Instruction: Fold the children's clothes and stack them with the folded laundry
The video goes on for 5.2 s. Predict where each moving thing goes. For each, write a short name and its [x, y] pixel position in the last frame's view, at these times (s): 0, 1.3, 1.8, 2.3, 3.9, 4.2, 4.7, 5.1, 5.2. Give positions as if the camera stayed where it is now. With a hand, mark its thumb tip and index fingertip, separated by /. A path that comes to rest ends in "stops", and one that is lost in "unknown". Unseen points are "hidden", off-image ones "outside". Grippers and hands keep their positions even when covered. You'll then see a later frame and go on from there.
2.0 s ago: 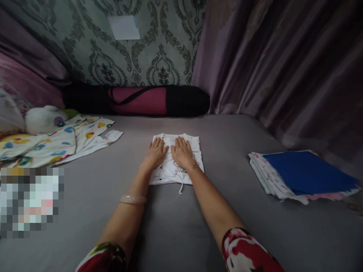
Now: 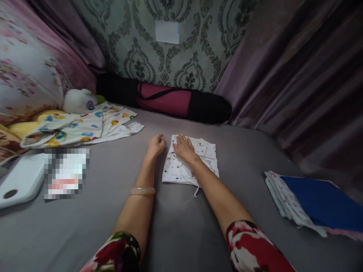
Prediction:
white speckled baby garment: [189, 163] [189, 163] [189, 163] [189, 163] [192, 164] [193, 162] [195, 168] [195, 179] [194, 177]
left hand: [164, 140]/[163, 136] [186, 150]/[182, 142] [179, 172]/[182, 162] [171, 174]/[173, 165] unknown
right hand: [174, 144]/[177, 137] [196, 156]/[199, 147] [206, 177]/[206, 164] [206, 189]/[197, 182] [219, 192]/[207, 186] [215, 187]/[207, 180] [225, 199]/[214, 197] [231, 196]/[223, 191] [229, 190]/[222, 185]

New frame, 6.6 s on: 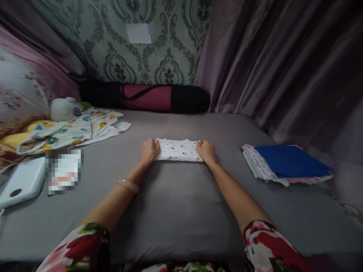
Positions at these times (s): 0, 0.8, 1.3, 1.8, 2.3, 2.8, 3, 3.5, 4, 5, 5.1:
left hand: [157, 141]/[155, 144] [177, 151]/[175, 143] [177, 151]/[174, 143] [176, 151]/[176, 144] [176, 151]/[175, 144] [172, 149]/[168, 142] [170, 148]/[165, 141] [165, 148]/[159, 141] [167, 147]/[163, 139] [162, 144]/[162, 139] [162, 146]/[161, 140]
right hand: [199, 142]/[201, 145] [179, 153]/[177, 143] [179, 152]/[176, 143] [179, 153]/[177, 145] [179, 154]/[177, 145] [181, 152]/[182, 143] [184, 150]/[187, 142] [191, 148]/[195, 141] [190, 147]/[194, 139] [186, 145]/[188, 138] [186, 146]/[188, 140]

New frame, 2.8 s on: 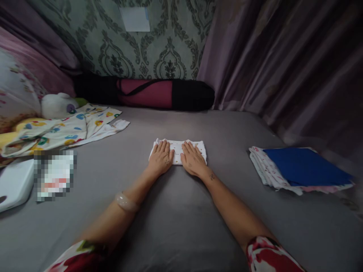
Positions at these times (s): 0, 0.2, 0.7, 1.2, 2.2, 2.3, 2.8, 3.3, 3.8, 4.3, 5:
left hand: [173, 151]/[169, 143] [170, 150]/[165, 142] [165, 150]/[159, 142] [167, 148]/[163, 139] [162, 146]/[161, 140] [162, 147]/[161, 141] [158, 146]/[162, 142] [149, 139]/[152, 135] [145, 139]/[149, 134] [148, 136]/[151, 133] [174, 151]/[173, 143]
right hand: [182, 155]/[183, 145] [186, 153]/[188, 143] [193, 150]/[197, 142] [192, 149]/[196, 140] [188, 147]/[190, 139] [188, 148]/[190, 140] [175, 151]/[176, 143] [166, 152]/[167, 143] [156, 152]/[159, 142] [149, 153]/[151, 141] [178, 154]/[177, 144]

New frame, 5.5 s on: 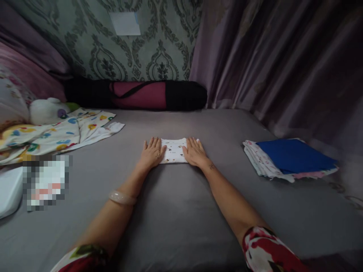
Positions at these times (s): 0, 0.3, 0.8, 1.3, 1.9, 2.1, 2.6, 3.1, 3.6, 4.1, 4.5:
white speckled baby garment: [174, 150] [175, 151] [174, 151] [175, 128] [176, 148] stops
left hand: [164, 147]/[161, 140] [156, 143]/[158, 141] [156, 144]/[155, 142] [148, 126]/[148, 123] [150, 151]/[156, 153] [153, 142]/[160, 140] [173, 147]/[173, 138] [174, 147]/[173, 138] [174, 147]/[171, 138] [169, 144]/[164, 137] [164, 144]/[160, 138]
right hand: [184, 147]/[188, 139] [194, 142]/[192, 143] [197, 142]/[194, 141] [204, 126]/[201, 125] [206, 149]/[197, 151] [198, 140]/[190, 140] [176, 147]/[174, 137] [176, 147]/[175, 137] [178, 146]/[177, 137] [183, 143]/[185, 135] [188, 143]/[192, 137]

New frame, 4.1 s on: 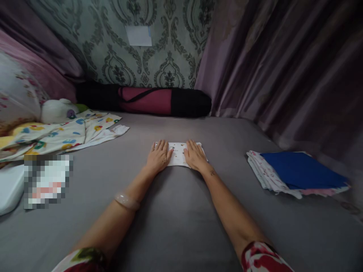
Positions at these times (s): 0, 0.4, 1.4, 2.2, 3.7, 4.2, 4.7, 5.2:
white speckled baby garment: [179, 154] [179, 154] [179, 154] [179, 154] [179, 154] [178, 155] [205, 155] [307, 163]
left hand: [171, 150]/[167, 142] [166, 150]/[162, 143] [148, 138]/[151, 134] [147, 137]/[151, 135] [159, 150]/[154, 146] [161, 152]/[155, 154] [191, 140]/[185, 144] [277, 150]/[277, 152]
right hand: [186, 150]/[188, 142] [191, 150]/[194, 143] [170, 148]/[172, 142] [149, 153]/[151, 142] [204, 147]/[202, 150] [200, 156]/[202, 156] [229, 155]/[228, 155] [341, 167]/[336, 165]

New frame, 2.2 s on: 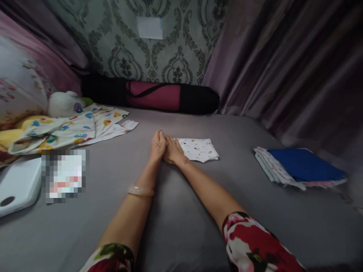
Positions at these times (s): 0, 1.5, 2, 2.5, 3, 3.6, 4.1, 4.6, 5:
white speckled baby garment: [190, 150] [190, 150] [191, 151] [221, 151] [318, 159] [323, 161] [315, 164] [311, 166] [305, 165]
left hand: [160, 133]/[163, 131] [171, 145]/[165, 142] [174, 147]/[169, 150] [208, 136]/[202, 139] [289, 146]/[290, 148] [297, 159]/[296, 157] [290, 164]/[291, 165] [283, 163]/[286, 169] [226, 157]/[228, 160]
right hand: [162, 149]/[163, 138] [214, 143]/[212, 146] [211, 152]/[212, 152] [242, 151]/[240, 151] [345, 162]/[340, 160] [359, 163]/[352, 158] [348, 168]/[342, 164] [314, 155]/[308, 154] [297, 151]/[291, 146]

